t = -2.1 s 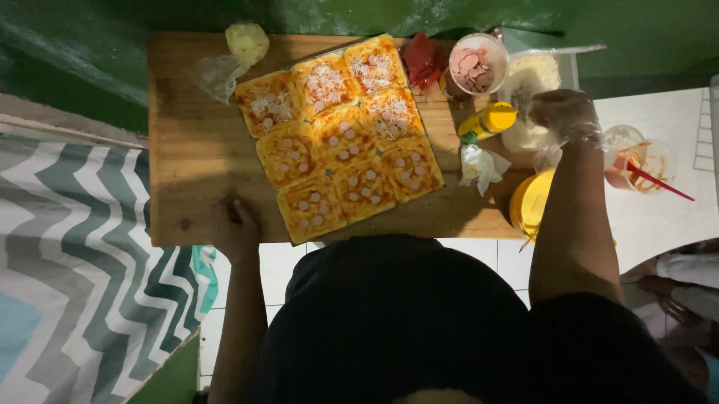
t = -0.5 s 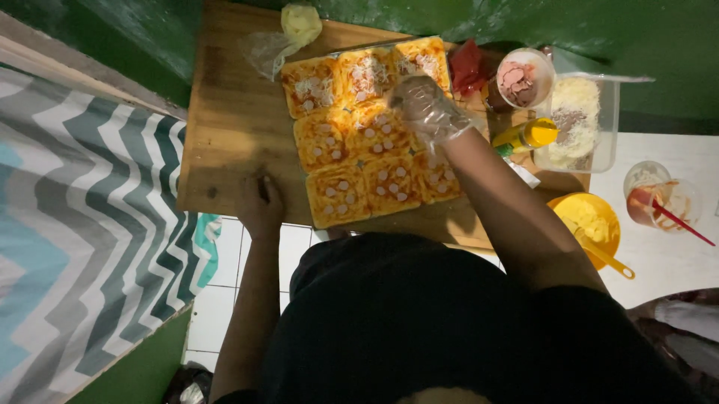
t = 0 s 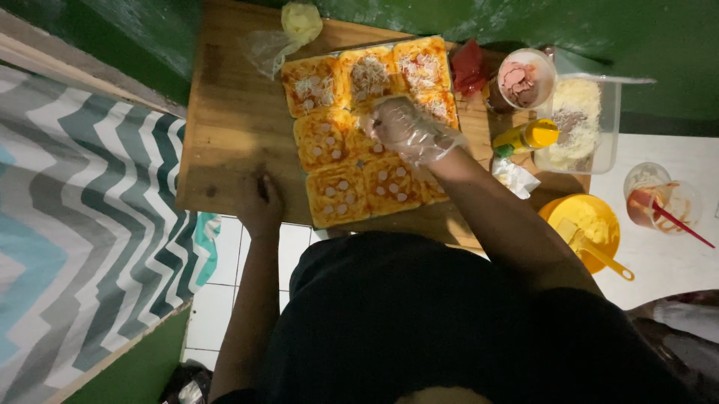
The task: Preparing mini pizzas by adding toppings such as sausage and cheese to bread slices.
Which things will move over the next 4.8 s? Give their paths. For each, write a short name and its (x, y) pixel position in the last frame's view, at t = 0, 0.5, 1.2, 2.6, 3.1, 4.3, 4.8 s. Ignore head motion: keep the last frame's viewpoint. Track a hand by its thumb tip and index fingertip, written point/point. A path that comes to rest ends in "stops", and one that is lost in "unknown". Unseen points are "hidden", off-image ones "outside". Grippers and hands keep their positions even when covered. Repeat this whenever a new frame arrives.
pinch of shredded cheese: (366, 121) (376, 128) (375, 97) (375, 138) stops
left hand: (267, 177)/(261, 170) (267, 178)/(261, 175) (268, 178)/(262, 174) (260, 183)/(254, 177) (263, 182)/(257, 179) (263, 185)/(258, 182) (266, 185)/(261, 185)
right hand: (453, 137)/(380, 110) (452, 136)/(384, 106) (437, 120)/(386, 80) (658, 78)/(647, 68) (545, 136)/(544, 129) (456, 55)/(460, 57) (456, 45)/(459, 41)

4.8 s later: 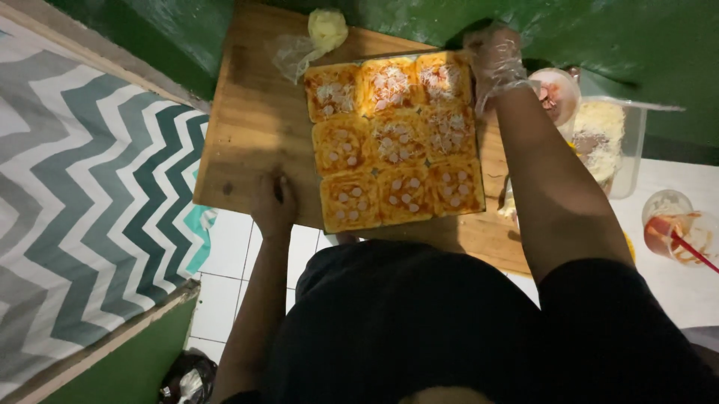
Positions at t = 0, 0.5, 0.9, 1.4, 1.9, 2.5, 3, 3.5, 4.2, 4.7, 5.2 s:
pinch of shredded cheese: hidden hidden hidden hidden hidden hidden hidden hidden (599, 153) (430, 105) (321, 133)
right hand: (480, 49)/(483, 46) (448, 97)/(448, 73) (524, 117)/(437, 89) (480, 135)/(420, 99) (494, 150)/(425, 109) (587, 153)/(592, 151) (562, 154)/(564, 151) (559, 153)/(559, 148) (607, 147)/(608, 157) (545, 120)/(469, 104) (325, 156)/(306, 145)

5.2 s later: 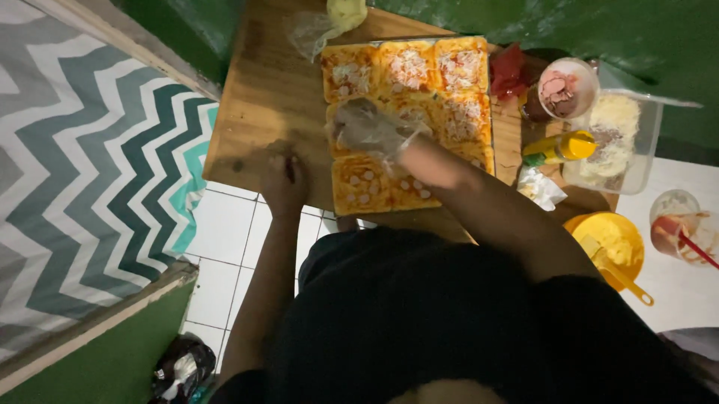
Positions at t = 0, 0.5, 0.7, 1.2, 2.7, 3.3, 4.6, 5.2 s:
pinch of shredded cheese: (336, 127) (334, 121) (334, 112) (348, 93) (354, 134) stops
pinch of shredded cheese: hidden hidden hidden hidden hidden hidden (484, 123) (421, 102)
right hand: (342, 150)/(323, 139) (339, 133)/(331, 130) (334, 126)/(325, 121) (407, 97)/(362, 75) (426, 140)/(369, 106) (652, 130)/(649, 116) (499, 128)/(489, 122) (428, 96)/(430, 102)

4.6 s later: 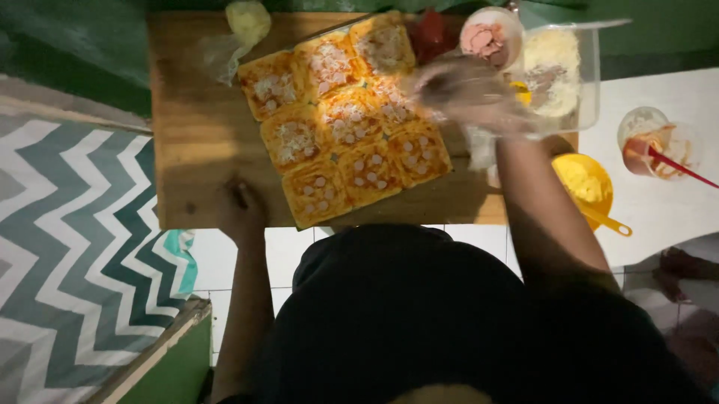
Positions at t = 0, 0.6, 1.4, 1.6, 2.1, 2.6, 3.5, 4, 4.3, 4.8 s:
pinch of shredded cheese: (413, 90) (358, 83) (343, 117) (338, 118) (297, 110) (285, 97) (293, 117) hidden hidden hidden
right hand: (426, 92)/(421, 87) (363, 75)/(367, 81) (348, 106)/(337, 102) (350, 112)/(331, 107) (355, 105)/(312, 99) (294, 100)/(294, 108) (287, 124)/(272, 100) (448, 60)/(438, 34) (604, 68)/(597, 61) (524, 109)/(523, 103)

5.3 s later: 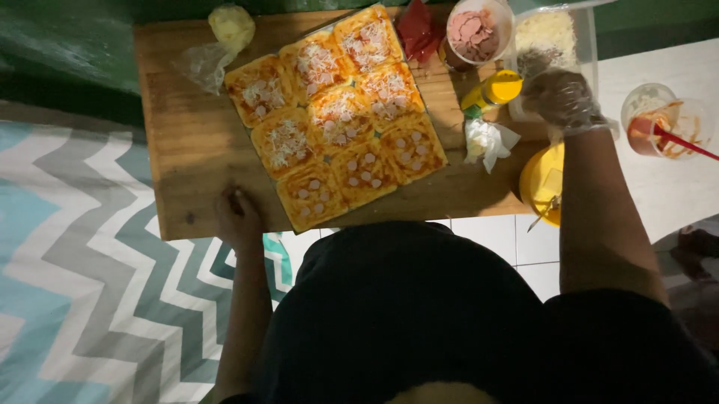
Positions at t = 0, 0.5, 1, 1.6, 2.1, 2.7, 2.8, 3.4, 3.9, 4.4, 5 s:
pinch of shredded cheese: (526, 104) (539, 81) (537, 68) (397, 125) (419, 116) (406, 114) (406, 115) (420, 135) (420, 147) (395, 143) (404, 141)
right hand: (525, 100)/(523, 94) (543, 71)/(540, 73) (550, 74)/(541, 67) (403, 127)/(399, 119) (426, 121)/(420, 107) (435, 116)/(424, 101) (419, 112)/(412, 105) (432, 139)/(424, 135) (462, 147)/(431, 132) (400, 147)/(406, 123) (404, 193)/(343, 143)

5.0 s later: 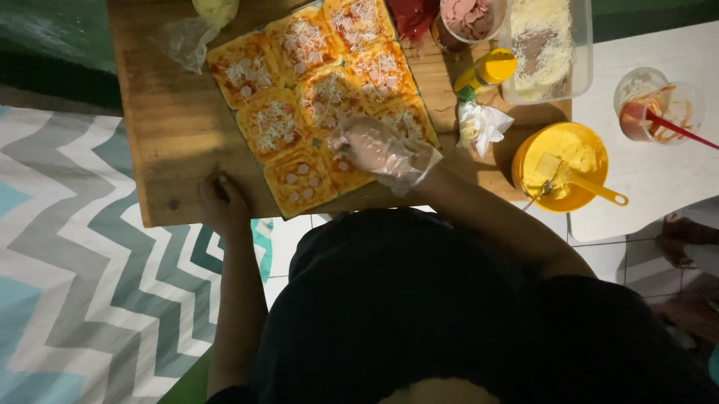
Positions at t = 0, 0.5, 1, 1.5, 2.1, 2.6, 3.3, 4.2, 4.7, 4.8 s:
pinch of shredded cheese: hidden hidden hidden hidden (541, 73) (588, 41) (354, 149) (342, 160) (332, 141) (321, 140)
right hand: (404, 184)/(343, 131) (428, 141)/(359, 116) (436, 98)/(428, 86) (532, 83)/(532, 63) (535, 67)/(538, 65) (570, 36)/(579, 34) (362, 150)/(348, 139) (388, 159)/(351, 145) (357, 142)/(332, 131) (369, 137)/(325, 128)

